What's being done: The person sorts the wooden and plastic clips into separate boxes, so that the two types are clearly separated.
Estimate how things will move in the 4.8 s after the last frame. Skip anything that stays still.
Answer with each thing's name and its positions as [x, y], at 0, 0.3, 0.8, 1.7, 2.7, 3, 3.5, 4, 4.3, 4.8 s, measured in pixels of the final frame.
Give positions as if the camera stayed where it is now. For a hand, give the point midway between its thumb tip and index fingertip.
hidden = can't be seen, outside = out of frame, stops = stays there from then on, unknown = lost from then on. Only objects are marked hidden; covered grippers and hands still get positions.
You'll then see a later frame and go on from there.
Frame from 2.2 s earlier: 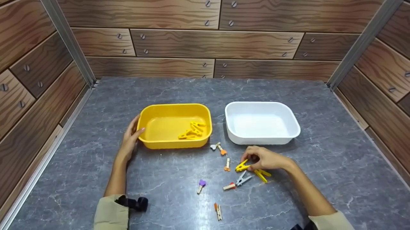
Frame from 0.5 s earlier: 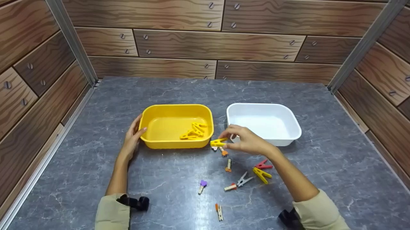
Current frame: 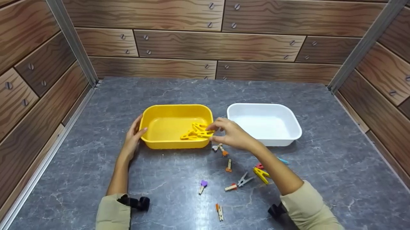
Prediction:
yellow plastic clip: [205, 134] [199, 128] [191, 122] [181, 119] [181, 123] [182, 131] stops
right hand: [214, 138] [208, 133] [200, 125] [190, 123] [189, 126] [189, 126] [189, 124] [197, 123] [209, 129] [233, 149]

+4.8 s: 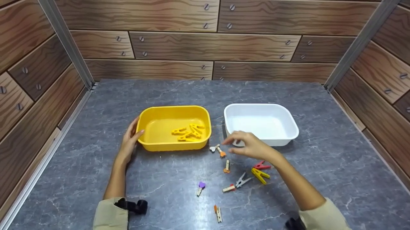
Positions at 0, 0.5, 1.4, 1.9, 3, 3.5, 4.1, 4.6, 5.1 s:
grey plastic clip: [242, 181] [242, 181] [242, 180] [239, 171] [227, 157] [222, 149] [216, 141] [207, 134] [198, 128]
right hand: [231, 150] [246, 172] [248, 180] [246, 172] [236, 158] [231, 152] [225, 145] [217, 137] [208, 131]

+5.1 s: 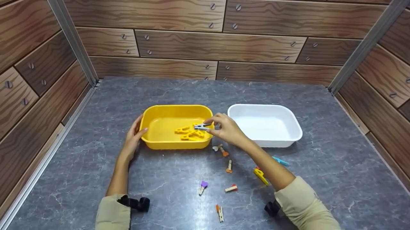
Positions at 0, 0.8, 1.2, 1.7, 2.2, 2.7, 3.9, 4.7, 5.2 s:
grey plastic clip: [201, 127] [191, 121] [188, 119] [189, 121] [189, 123] [191, 129] stops
right hand: [211, 131] [201, 124] [199, 123] [199, 125] [199, 126] [199, 127] [217, 124] [264, 144] [282, 155]

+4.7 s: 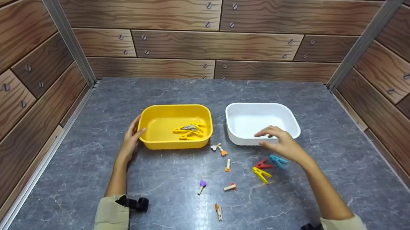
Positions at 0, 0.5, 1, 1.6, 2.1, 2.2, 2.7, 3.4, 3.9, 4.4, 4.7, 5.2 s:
blue plastic clip: [278, 161] [278, 161] [278, 161] [279, 161] [278, 160] [278, 160] [273, 158] [260, 152] [245, 144] [230, 138] [222, 133] [210, 128]
right hand: [262, 142] [281, 153] [283, 163] [283, 165] [283, 163] [283, 163] [279, 160] [266, 154] [252, 146] [238, 140] [230, 137] [218, 132]

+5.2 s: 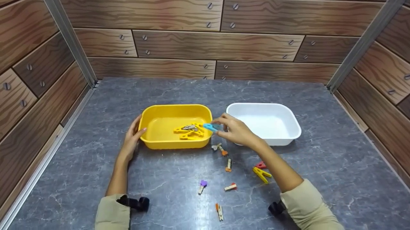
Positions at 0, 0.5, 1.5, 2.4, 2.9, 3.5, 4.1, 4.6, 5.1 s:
blue plastic clip: [211, 128] [202, 125] [196, 115] [196, 115] [196, 115] [197, 121] stops
right hand: [218, 132] [211, 128] [204, 118] [205, 118] [204, 119] [205, 119] [213, 119] [250, 137] [271, 156]

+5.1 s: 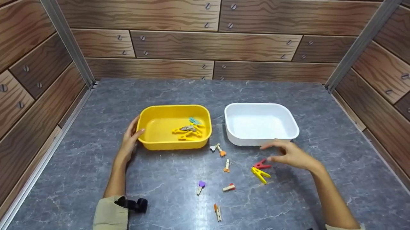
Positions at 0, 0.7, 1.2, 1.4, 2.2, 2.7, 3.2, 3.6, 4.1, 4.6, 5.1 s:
red plastic clip: [261, 165] [261, 165] [261, 166] [261, 164] [258, 159] [252, 156] [241, 149] [230, 142] [218, 136] [207, 131] [201, 129]
right hand: [269, 156] [268, 165] [269, 166] [269, 165] [267, 160] [261, 156] [250, 150] [240, 144] [228, 138] [219, 134] [212, 132]

